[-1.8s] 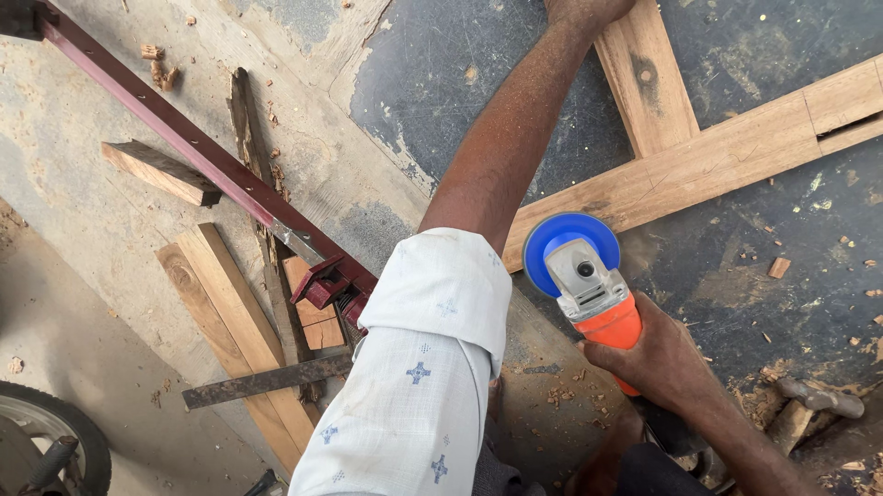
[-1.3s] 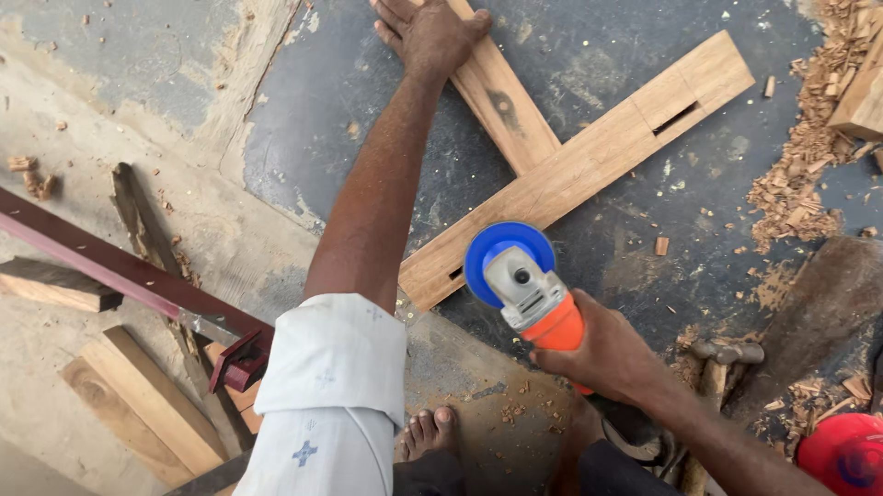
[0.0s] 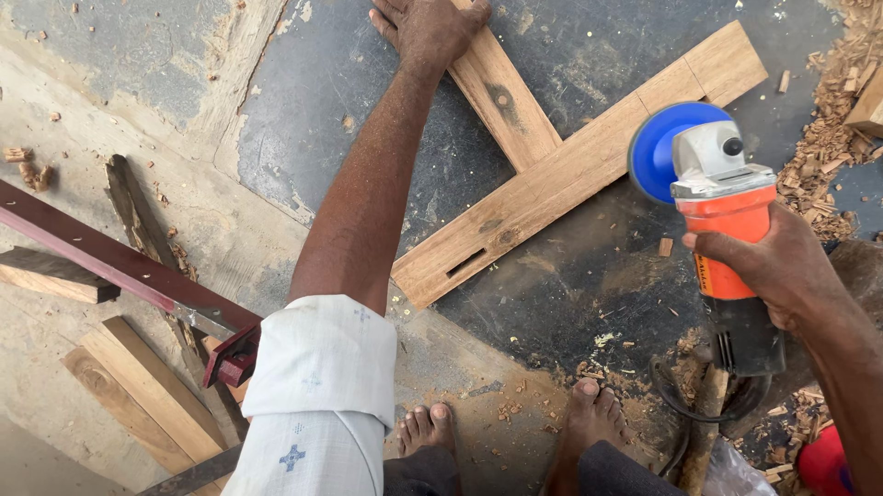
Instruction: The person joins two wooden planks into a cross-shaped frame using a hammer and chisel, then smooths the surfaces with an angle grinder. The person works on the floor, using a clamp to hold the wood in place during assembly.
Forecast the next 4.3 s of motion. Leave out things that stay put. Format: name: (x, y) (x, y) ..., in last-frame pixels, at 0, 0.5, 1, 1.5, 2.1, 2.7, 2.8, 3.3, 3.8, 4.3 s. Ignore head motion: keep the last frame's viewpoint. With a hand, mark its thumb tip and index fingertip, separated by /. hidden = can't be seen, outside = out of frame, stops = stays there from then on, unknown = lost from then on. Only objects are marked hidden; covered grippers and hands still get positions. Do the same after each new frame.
orange angle grinder with blue disc: (726, 231) (477, 327) (529, 305) (593, 270) (698, 196) (798, 182) (712, 239) (555, 325) (686, 242) (846, 146)
T-shaped wooden frame: (548, 165) (546, 162) (544, 160) (542, 157) (521, 181) (527, 179) (537, 175) (553, 166) (545, 169) (537, 172)
right hand: (685, 251)/(702, 225) (478, 363)/(496, 312) (511, 340)/(535, 297) (566, 298)/(595, 263) (667, 218)/(686, 193) (742, 200)/(751, 169) (679, 259)/(690, 226) (534, 355)/(552, 309) (656, 263)/(667, 233) (798, 163)/(807, 143)

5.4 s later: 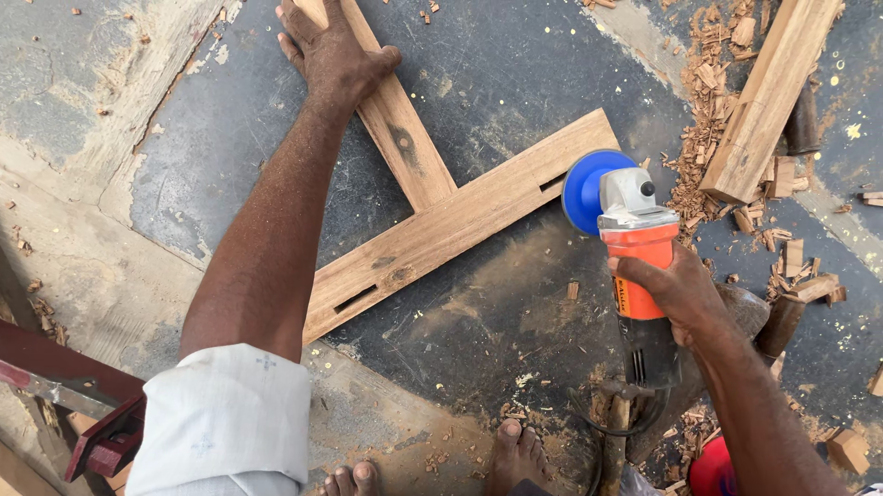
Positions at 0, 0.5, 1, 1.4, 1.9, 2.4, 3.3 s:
orange angle grinder with blue disc: (639, 255) (568, 284) (575, 278) (649, 231) (562, 279) (580, 242) (542, 260)
right hand: (616, 267)/(625, 249) (547, 309)/(563, 275) (550, 300)/(563, 270) (627, 243)/(634, 225) (545, 301)/(556, 267) (560, 264)/(569, 237) (529, 285)/(542, 251)

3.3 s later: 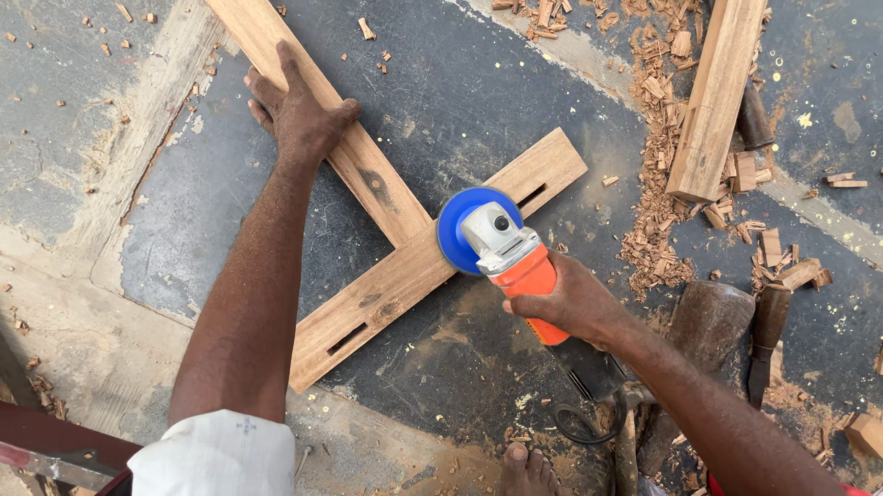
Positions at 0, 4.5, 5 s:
orange angle grinder with blue disc: (528, 278) (401, 410) (460, 358)
right hand: (518, 304)/(528, 269) (391, 450)/(413, 394) (441, 393)/(466, 344)

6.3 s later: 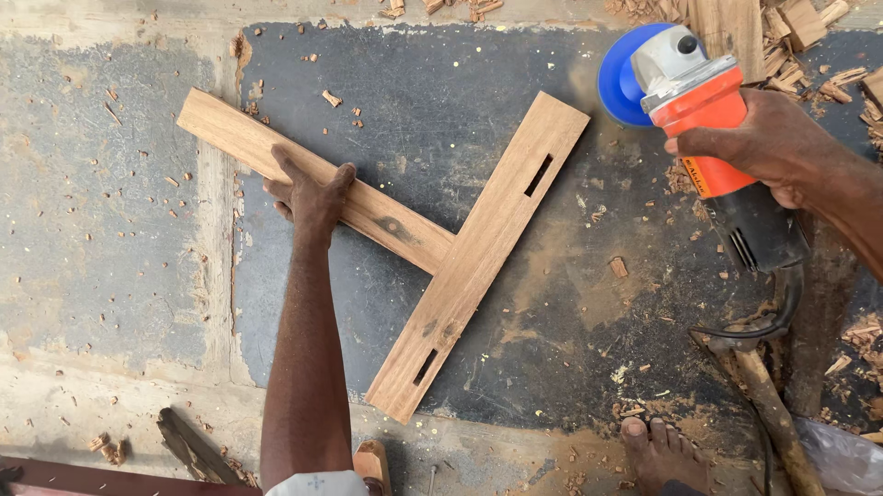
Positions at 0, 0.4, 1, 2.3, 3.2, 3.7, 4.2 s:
orange angle grinder with blue disc: (706, 127) (507, 339) (592, 215) (731, 258) outside hidden hidden
T-shaped wooden frame: (453, 259) (453, 252) (456, 258) (492, 291) (492, 291) (492, 291) (400, 228)
left hand: (355, 169)/(273, 150) (356, 164)/(273, 146) (358, 167)/(273, 147) (686, 431)/(656, 351) outside/(821, 477) (615, 400)/(621, 369) (384, 310)/(330, 266)
right hand: (670, 163)/(681, 135) (514, 381)/(522, 328) (572, 252)/(586, 214) (798, 278)/(699, 223) outside outside unknown

